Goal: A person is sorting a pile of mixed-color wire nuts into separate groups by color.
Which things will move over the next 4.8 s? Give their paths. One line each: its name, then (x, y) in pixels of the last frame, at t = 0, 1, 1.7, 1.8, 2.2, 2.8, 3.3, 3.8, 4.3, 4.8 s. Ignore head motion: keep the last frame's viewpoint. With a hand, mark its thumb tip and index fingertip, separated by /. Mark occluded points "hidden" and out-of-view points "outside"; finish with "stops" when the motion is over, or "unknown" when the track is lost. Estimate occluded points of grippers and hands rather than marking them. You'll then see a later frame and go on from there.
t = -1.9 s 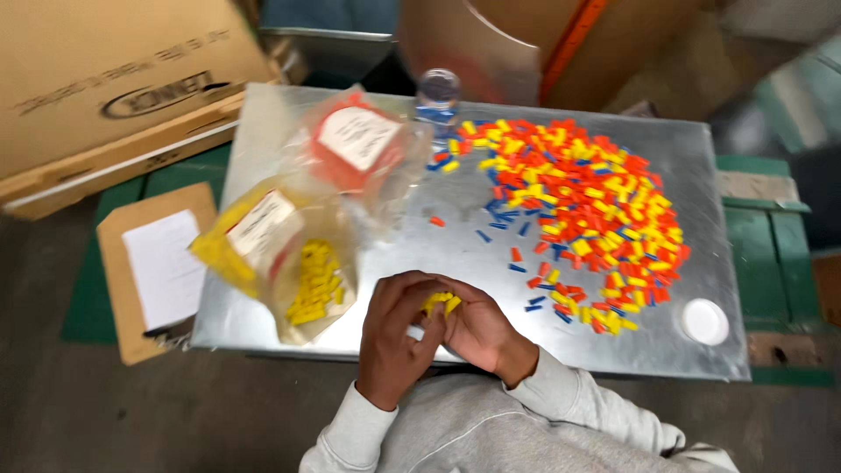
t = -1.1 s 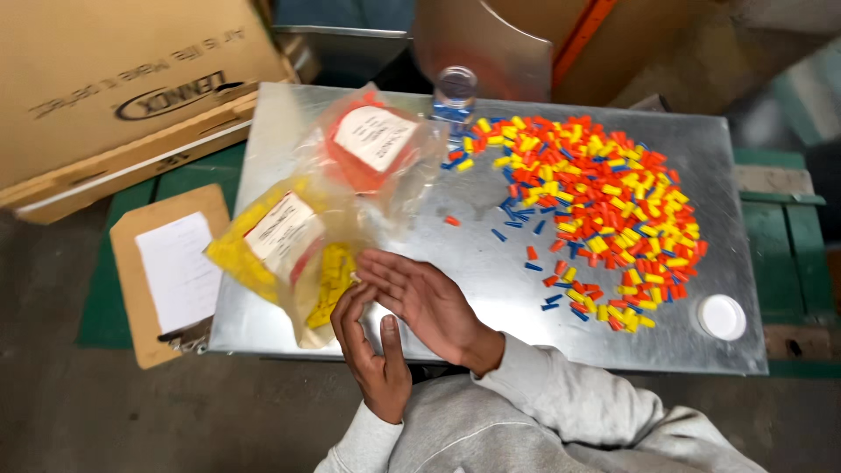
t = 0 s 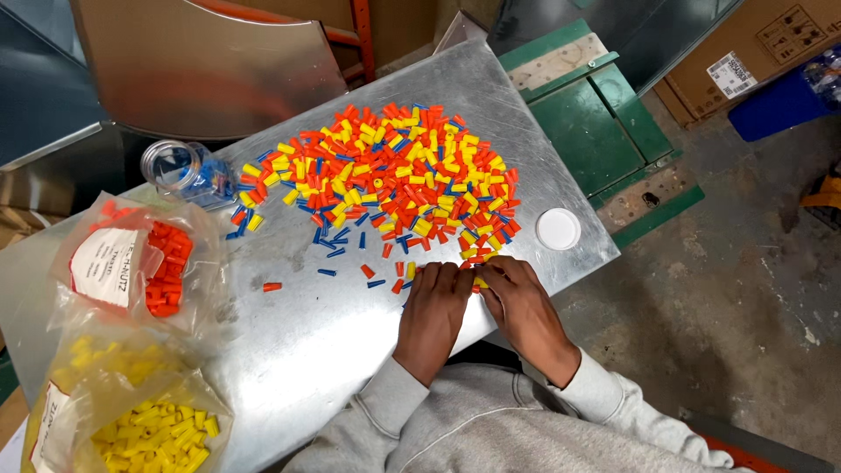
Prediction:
handful of yellow wire nuts: (480, 282) (467, 278) (461, 273) (456, 273) (458, 262) (489, 282) (485, 301) (470, 301) (475, 303) (477, 306)
left hand: (462, 290)/(470, 271) (452, 285)/(454, 274) (437, 280)/(453, 259) (435, 278)/(449, 257) (447, 273)/(456, 251) (446, 277)/(457, 260) (420, 304)/(437, 291) (444, 294)/(446, 283) (426, 284)/(428, 268) (407, 277)/(407, 261)
right hand: (485, 286)/(473, 274) (473, 283)/(461, 277) (463, 275)/(453, 262) (460, 274)/(451, 266) (465, 266)/(457, 249) (498, 260)/(472, 257) (492, 279)/(465, 283) (483, 286)/(456, 285) (484, 282)/(455, 281) (482, 286)/(453, 289)

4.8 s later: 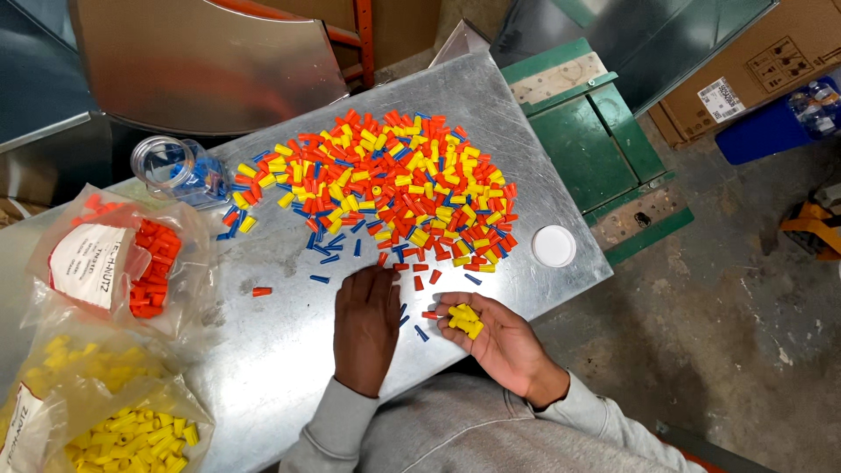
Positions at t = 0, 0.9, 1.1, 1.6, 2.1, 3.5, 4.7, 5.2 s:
handful of yellow wire nuts: (465, 321) (364, 351) (294, 399) hidden hidden hidden hidden hidden
left hand: (396, 288)/(396, 272) (333, 376)/(330, 359) (222, 438)/(216, 425) outside (305, 361)/(304, 348) (419, 254)/(427, 226) (446, 229)/(466, 214) (443, 232)/(459, 218)
right hand: (471, 301)/(442, 302) (366, 325)/(342, 330) (292, 368)/(271, 386) (127, 356)/(70, 415) (373, 326)/(357, 332) (482, 234)/(478, 222) (510, 218)/(487, 214) (511, 223)/(491, 219)

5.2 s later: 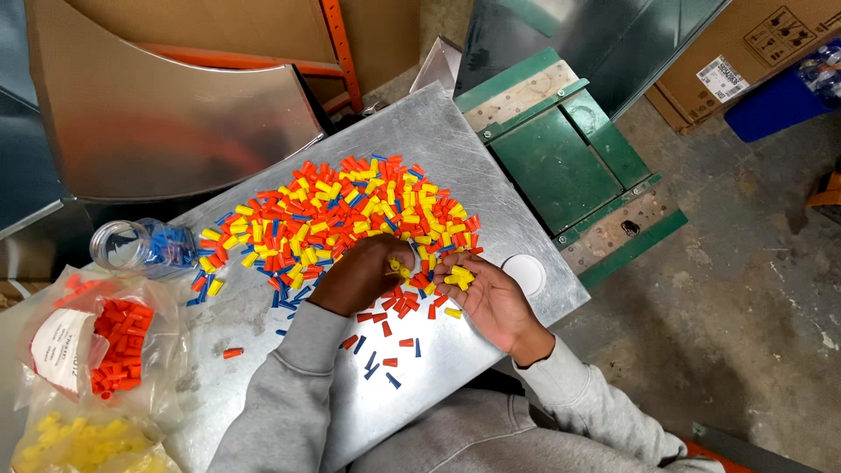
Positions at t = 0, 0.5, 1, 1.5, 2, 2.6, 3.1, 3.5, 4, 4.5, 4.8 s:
handful of yellow wire nuts: (459, 277) (421, 281) (385, 290) (286, 382) outside hidden hidden hidden hidden hidden hidden
handful of orange wire nuts: hidden hidden hidden hidden hidden hidden hidden (271, 371) (387, 343) (403, 348) (417, 362)
left hand: (397, 278)/(413, 262) (388, 275)/(397, 254) (377, 308)/(389, 283) (258, 426)/(231, 399) outside outside (240, 365)/(246, 350) (282, 365)/(272, 347) (330, 337)/(338, 318) (345, 356)/(354, 330) (348, 352)/(354, 329)
right hand: (468, 260)/(448, 258) (430, 263)/(404, 255) (401, 263)/(374, 263) (281, 357)/(260, 363) outside (175, 451)/(175, 452) (283, 363)/(280, 354) (317, 339)/(301, 329) (405, 311)/(387, 308) (415, 309)/(388, 305) (428, 321)/(403, 318)

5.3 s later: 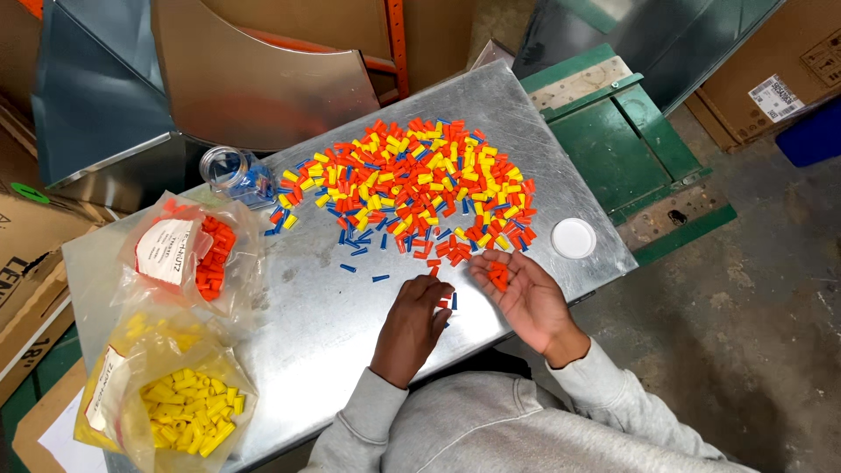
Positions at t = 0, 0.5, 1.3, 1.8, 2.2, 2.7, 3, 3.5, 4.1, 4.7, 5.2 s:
handful of orange wire nuts: (498, 276) (498, 278) (352, 278) (181, 257) hidden hidden hidden hidden hidden hidden hidden
single yellow wire nut: hidden hidden hidden hidden hidden hidden (353, 243) (353, 258) (353, 258) (368, 254) (320, 283)
handful of blue wire nuts: (357, 238) (357, 238) (357, 238) (357, 238) (357, 238) (364, 241) (365, 268) (368, 278) stops
left hand: (446, 309)/(452, 290) (440, 292)/(445, 283) (285, 269)/(268, 247) (192, 287)/(161, 264) (281, 271)/(284, 249) (351, 244)/(353, 225) (348, 269)/(354, 252) (346, 288)/(351, 267) (348, 294)/(339, 267) (367, 254)/(373, 242) (326, 294)/(321, 276)
right hand: (512, 253)/(483, 252) (514, 255)/(489, 257) (360, 252)/(335, 255) (251, 198)/(224, 232) (366, 212)/(355, 206) (377, 249)/(359, 222) (377, 269)/(353, 249) (432, 295)/(418, 276) (427, 301)/(418, 283) (386, 306)/(378, 283) (397, 294)/(390, 269)

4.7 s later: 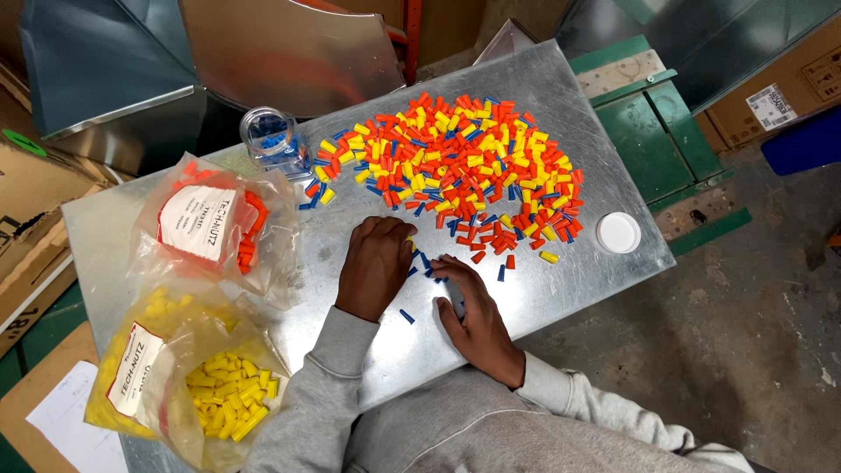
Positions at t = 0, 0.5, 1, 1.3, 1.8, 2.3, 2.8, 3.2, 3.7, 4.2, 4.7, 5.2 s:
single yellow wire nut: (411, 242) (379, 272) hidden hidden hidden hidden hidden hidden hidden hidden hidden hidden
handful of blue wire nuts: (423, 264) (423, 264) (423, 264) (423, 264) (398, 274) (390, 284) (390, 284) (399, 281) (390, 273) (379, 267) (371, 260) (361, 253)
left hand: (411, 241)/(417, 229) (383, 284)/(381, 265) (217, 398)/(214, 387) (275, 398)/(272, 390) (390, 328)/(367, 278) (407, 306)/(366, 261) (386, 303)/(371, 254) (379, 284)/(385, 270) (377, 285)/(375, 268) (372, 272)/(365, 272) (364, 273)/(368, 271) (354, 264)/(360, 262)
right hand: (440, 298)/(433, 274) (452, 287)/(445, 260) (448, 288)/(435, 265) (457, 279)/(436, 258) (426, 266)/(391, 244) (400, 262)/(360, 242) (402, 319)/(394, 271) (403, 300)/(392, 275) (397, 288)/(386, 270) (385, 281)/(375, 264) (373, 276)/(367, 265) (366, 266)/(358, 253)

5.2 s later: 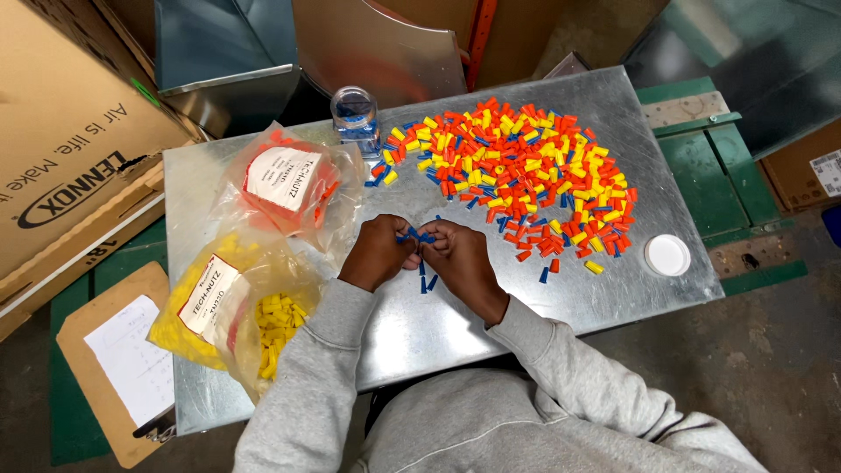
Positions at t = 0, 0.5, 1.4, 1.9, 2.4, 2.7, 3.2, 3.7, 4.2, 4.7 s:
handful of blue wire nuts: (415, 236) (364, 99) hidden hidden hidden hidden hidden hidden hidden hidden
small bunch of blue wire nuts: (427, 279) (427, 279) (427, 279) (421, 266) (421, 258) (421, 252) (433, 242) (423, 163) (361, 89) (357, 107)
left hand: (413, 241)/(418, 241) (356, 115)/(349, 115) (373, 115)/(361, 95) (428, 280)/(411, 235) (417, 266)/(416, 253) (417, 263)/(415, 251) (426, 248)/(426, 241) (398, 173)/(399, 168) (345, 100)/(344, 88) (420, 225)/(421, 214)
right hand: (424, 245)/(418, 232) (361, 114)/(351, 109) (405, 131)/(418, 149) (431, 263)/(412, 232) (429, 261)/(410, 235) (429, 256)/(414, 233) (428, 245)/(423, 234) (412, 170)/(410, 164) (354, 93)/(343, 75) (395, 130)/(373, 108)

